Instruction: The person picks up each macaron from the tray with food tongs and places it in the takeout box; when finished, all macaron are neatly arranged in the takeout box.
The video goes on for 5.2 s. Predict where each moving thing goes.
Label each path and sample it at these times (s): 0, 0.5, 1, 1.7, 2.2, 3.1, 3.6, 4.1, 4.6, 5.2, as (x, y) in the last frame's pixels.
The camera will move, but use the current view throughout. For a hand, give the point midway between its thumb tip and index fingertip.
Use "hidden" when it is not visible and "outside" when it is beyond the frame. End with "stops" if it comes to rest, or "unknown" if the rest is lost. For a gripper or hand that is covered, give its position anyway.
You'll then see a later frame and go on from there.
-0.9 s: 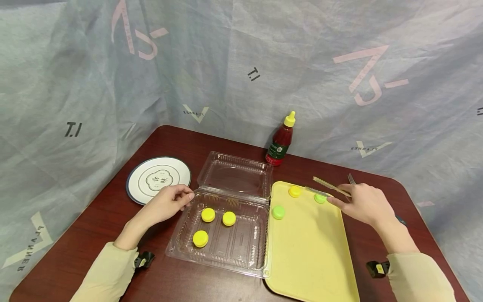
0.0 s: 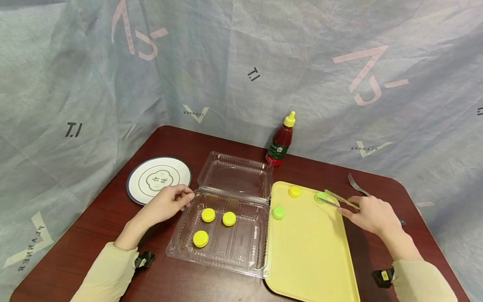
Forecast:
metal food tongs: (343, 203) (342, 204) (342, 204) (341, 204) (340, 201) (324, 196) (306, 198) (284, 209) (264, 220) (251, 234)
green macaron: (320, 198) (321, 197) (321, 197) (321, 197) (319, 194) (299, 188) (282, 193) (259, 204) (241, 217) (228, 234)
right hand: (343, 206) (342, 207) (341, 210) (342, 209) (343, 209) (324, 199) (310, 205) (290, 214) (269, 223) (261, 241)

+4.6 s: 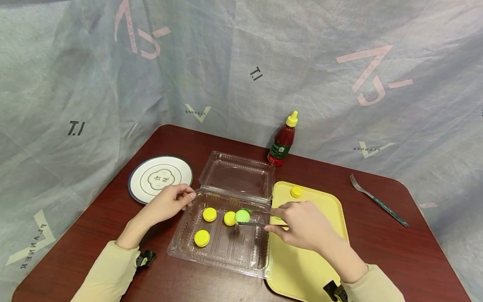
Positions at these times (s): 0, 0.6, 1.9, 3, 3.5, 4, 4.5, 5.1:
metal food tongs: (266, 220) (253, 234) (249, 240) (250, 237) (256, 229) (275, 212) (299, 201) (315, 196)
green macaron: (242, 217) (229, 234) (226, 241) stops
right hand: (271, 223) (262, 241) (257, 246) (254, 242) (264, 235) (283, 217) (303, 206) (317, 200)

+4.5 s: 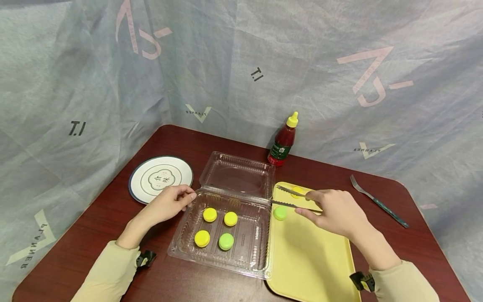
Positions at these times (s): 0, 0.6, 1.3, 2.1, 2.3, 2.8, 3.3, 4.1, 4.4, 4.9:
metal food tongs: (299, 201) (316, 196) (316, 198) (315, 197) (315, 197) (313, 194) (313, 191) (302, 189) (293, 194) (278, 207)
yellow macaron: (297, 192) (297, 192) (297, 192) (296, 192) (297, 192) (296, 192) (295, 191) (280, 187) (271, 193) (256, 208)
right hand: (304, 206) (318, 201) (320, 203) (318, 203) (318, 202) (321, 203) (323, 200) (311, 199) (300, 202) (290, 216)

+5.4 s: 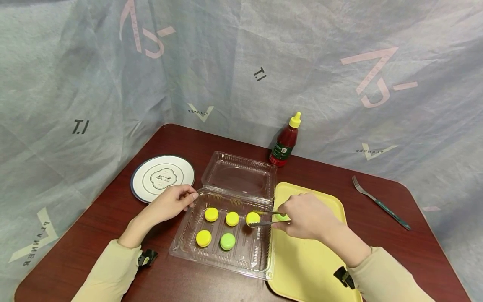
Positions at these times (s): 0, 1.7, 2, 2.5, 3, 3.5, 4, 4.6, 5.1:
metal food tongs: (272, 218) (267, 221) (268, 220) (280, 211) (305, 204) (309, 208) (303, 211) stops
right hand: (284, 226) (280, 228) (280, 228) (287, 217) (308, 208) (313, 212) (310, 216) stops

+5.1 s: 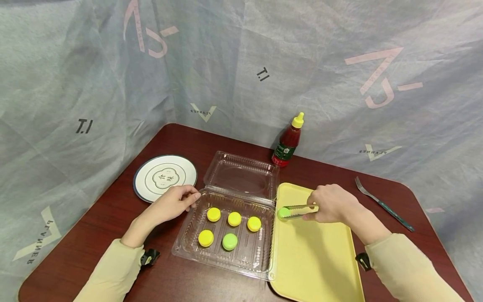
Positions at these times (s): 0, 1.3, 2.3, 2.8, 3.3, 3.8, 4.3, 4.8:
metal food tongs: (303, 211) (306, 207) (278, 231) (272, 239) stops
green macaron: (284, 214) (283, 208) (256, 235) (252, 244) stops
right hand: (311, 216) (320, 214) (289, 238) (285, 245) (283, 245) stops

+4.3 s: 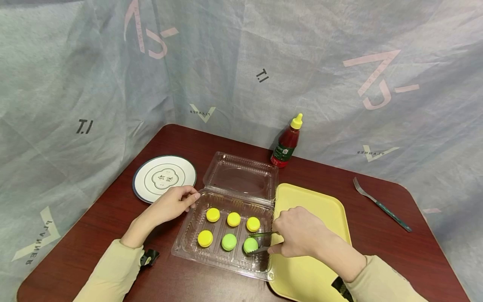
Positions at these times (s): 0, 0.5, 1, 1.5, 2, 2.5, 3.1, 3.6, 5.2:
metal food tongs: (268, 241) (270, 239) (273, 236) (283, 226) (301, 214) (331, 204) (354, 209) (364, 218) (367, 235)
right hand: (280, 247) (280, 246) (283, 242) (294, 234) (306, 220) (333, 212) (356, 215) (366, 225) (371, 241)

